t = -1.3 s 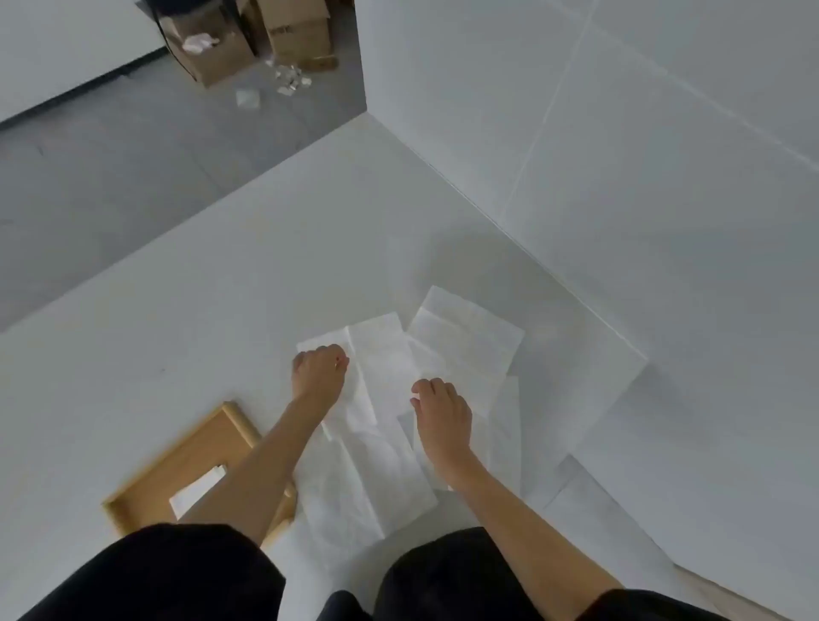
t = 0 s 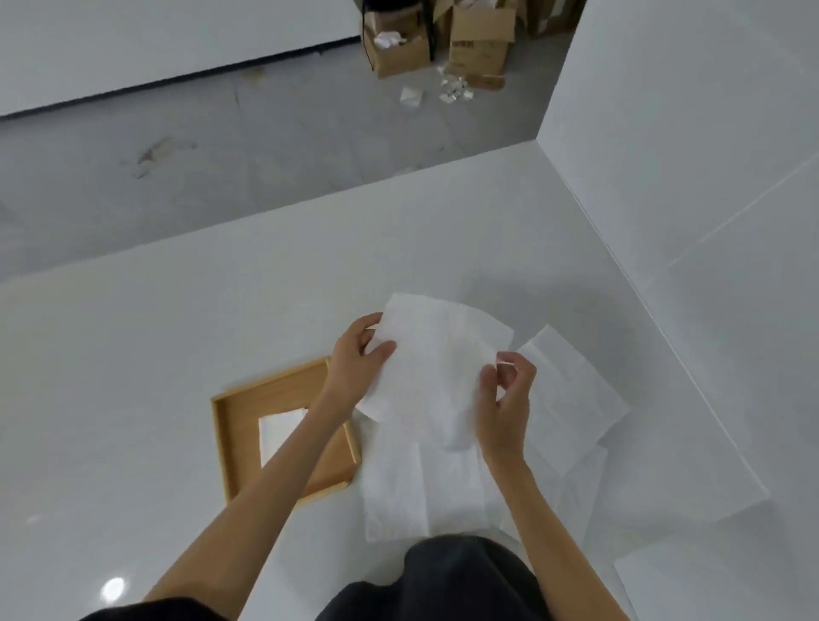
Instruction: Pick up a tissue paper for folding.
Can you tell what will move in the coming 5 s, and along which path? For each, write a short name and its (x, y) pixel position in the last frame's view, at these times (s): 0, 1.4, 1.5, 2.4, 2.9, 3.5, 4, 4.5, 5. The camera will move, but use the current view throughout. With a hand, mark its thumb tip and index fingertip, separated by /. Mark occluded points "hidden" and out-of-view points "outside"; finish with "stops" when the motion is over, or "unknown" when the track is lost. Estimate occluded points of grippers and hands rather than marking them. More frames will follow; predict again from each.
white tissue paper: (435, 368) (122, 394) (129, 375) (92, 366) (75, 399) (65, 369) (29, 364) (24, 355) (6, 332)
left hand: (391, 344)/(385, 316) (27, 406)/(6, 380) (29, 392)/(11, 370) (45, 399)/(23, 351) (8, 340)/(40, 333) outside/(16, 343) outside outside outside
right hand: (489, 369)/(498, 357) (219, 340)/(184, 306) (228, 324)/(192, 301) (109, 296)/(65, 313) outside/(47, 277) (82, 288)/(80, 304) (5, 306)/outside (60, 292)/outside (39, 258)/(20, 263)

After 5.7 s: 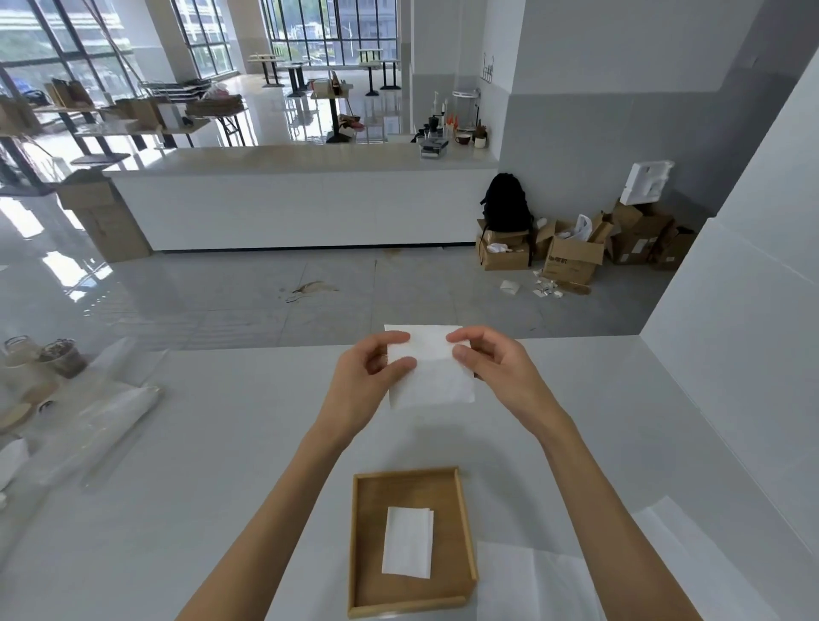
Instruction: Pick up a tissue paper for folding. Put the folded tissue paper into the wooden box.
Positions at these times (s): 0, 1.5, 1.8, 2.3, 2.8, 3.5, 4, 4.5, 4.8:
white tissue paper: (430, 366) (424, 350) (411, 339) (407, 371) (404, 425) (411, 538) stops
left hand: (410, 359)/(409, 340) (396, 341)/(410, 339) (385, 342)/(409, 335) (389, 406)/(396, 385) (386, 412)/(378, 388) (388, 534)/(397, 510) (392, 539)/(384, 520) (383, 546)/(385, 539) (384, 537)/(389, 527)
right hand: (453, 350)/(449, 339) (453, 325)/(449, 292) (400, 362)/(389, 318) (432, 350)/(422, 356) (413, 399)/(419, 369) (423, 532)/(416, 520) (420, 541)/(427, 511) (438, 521)/(439, 516) (448, 500)/(434, 517)

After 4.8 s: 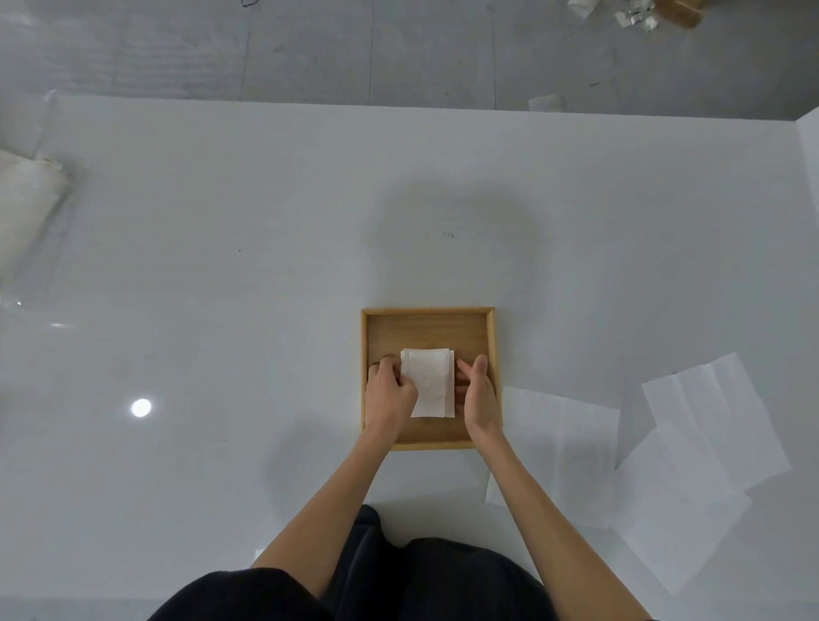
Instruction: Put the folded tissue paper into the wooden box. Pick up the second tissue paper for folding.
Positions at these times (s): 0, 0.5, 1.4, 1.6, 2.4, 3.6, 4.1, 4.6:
white tissue paper: (559, 457) (559, 457) (565, 465) (559, 463) (768, 493) hidden outside hidden
left hand: (399, 381)/(404, 367) (396, 395)/(396, 356) (561, 402)/(562, 388) (572, 412)/(570, 389) (676, 400)/(674, 372) unknown
right hand: (481, 355)/(456, 359) (473, 358)/(452, 359) (585, 518)/(576, 528) (589, 522)/(577, 538) outside unknown

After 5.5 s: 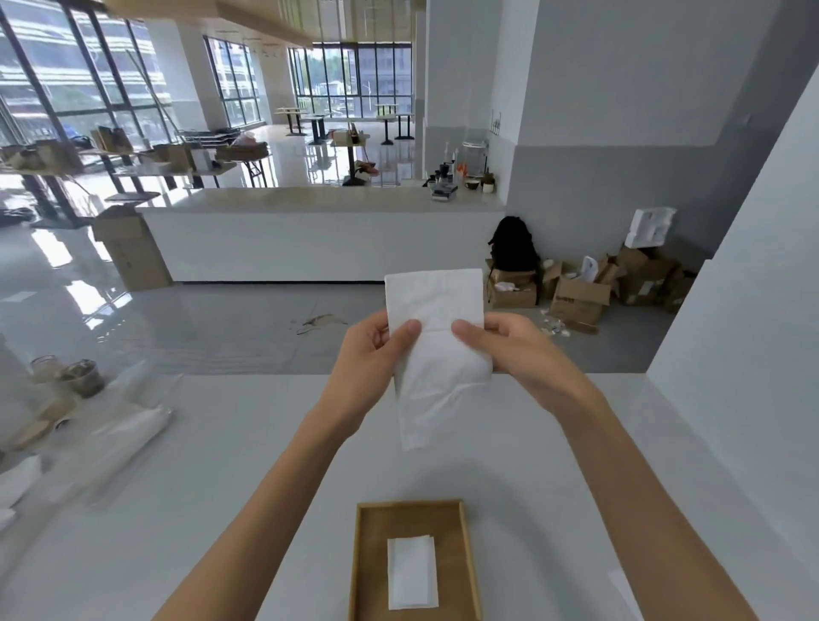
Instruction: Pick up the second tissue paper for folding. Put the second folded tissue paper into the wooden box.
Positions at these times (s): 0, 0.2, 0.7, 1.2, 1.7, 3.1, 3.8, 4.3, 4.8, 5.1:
white tissue paper: (438, 352) (437, 348) (442, 356) (450, 363) (442, 338) (440, 352) (434, 385) (360, 389) (377, 475) (400, 550)
left hand: (415, 317)/(430, 318) (410, 328)/(421, 317) (399, 321)/(407, 314) (418, 340)/(424, 322) (410, 343)/(419, 331) (406, 365)/(418, 341) (444, 395)/(458, 362) (373, 403)/(381, 370) (368, 480)/(349, 433) (383, 564)/(391, 534)
right hand: (454, 318)/(445, 330) (453, 319)/(443, 321) (476, 316)/(460, 317) (485, 304)/(456, 295) (464, 326)/(457, 313) (464, 332)/(465, 296) (434, 378)/(399, 348) (407, 351)/(418, 317) (394, 479)/(399, 440) (416, 556)/(409, 534)

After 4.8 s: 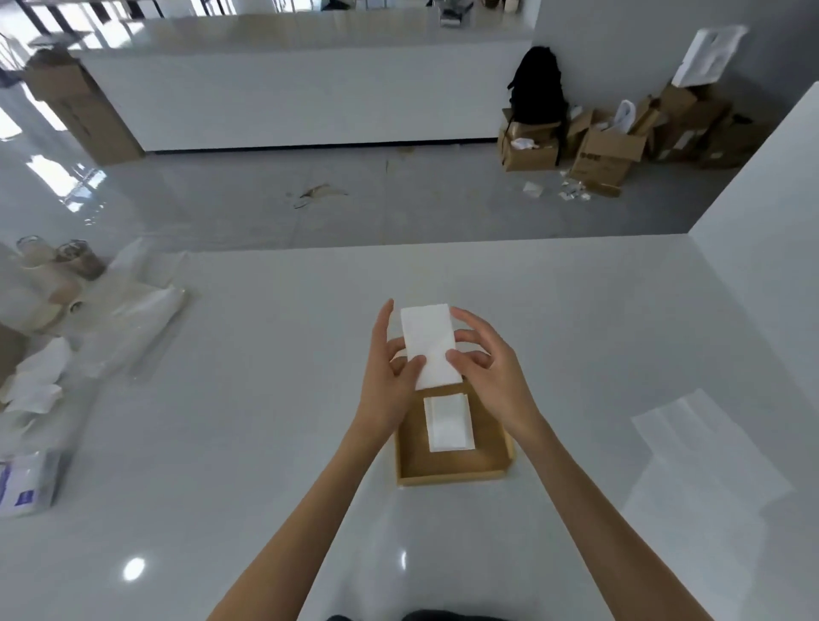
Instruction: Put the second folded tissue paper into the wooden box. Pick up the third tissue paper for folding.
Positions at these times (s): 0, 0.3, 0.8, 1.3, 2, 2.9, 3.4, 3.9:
white tissue paper: (431, 346) (445, 409) (450, 422) stops
left hand: (420, 350)/(395, 304) (428, 421)/(433, 396) (433, 439)/(437, 413) (435, 431)/(434, 403) (441, 431)/(426, 395) (684, 487)/(647, 460) (641, 514)/(636, 516) (632, 532)/(620, 496)
right hand: (447, 349)/(453, 309) (460, 414)/(452, 395) (464, 430)/(457, 415) (466, 427)/(461, 410) (473, 419)/(480, 403) (778, 565)/(768, 568) (756, 575)/(755, 577) (731, 547)/(707, 510)

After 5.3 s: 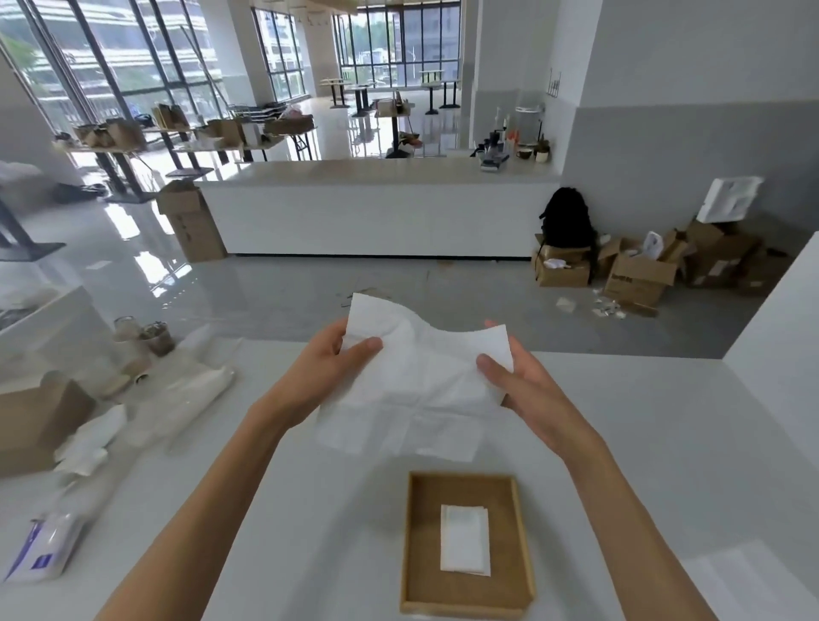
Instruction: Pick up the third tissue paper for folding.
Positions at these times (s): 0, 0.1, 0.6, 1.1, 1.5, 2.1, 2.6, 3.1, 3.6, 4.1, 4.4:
white tissue paper: (416, 382) (399, 380) (444, 342) (494, 388) (502, 384) (492, 355) (513, 347) (485, 343) (493, 352) (510, 410) (478, 389)
left hand: (380, 336)/(391, 328) (396, 330)/(410, 323) (349, 308)/(405, 323) (443, 358)/(456, 369) (442, 365)/(454, 357) (423, 349)/(444, 339) (414, 320)/(425, 321) (409, 309)/(419, 307) (400, 308)/(407, 304) (502, 369)/(512, 380) (453, 348)/(468, 350)
right hand: (474, 356)/(483, 323) (475, 346)/(508, 290) (483, 310)/(494, 263) (544, 361)/(554, 330) (554, 356)/(555, 327) (563, 342)/(567, 301) (600, 336)/(590, 349) (577, 317)/(560, 328) (556, 318)/(551, 284) (506, 336)/(484, 305) (521, 324)/(499, 323)

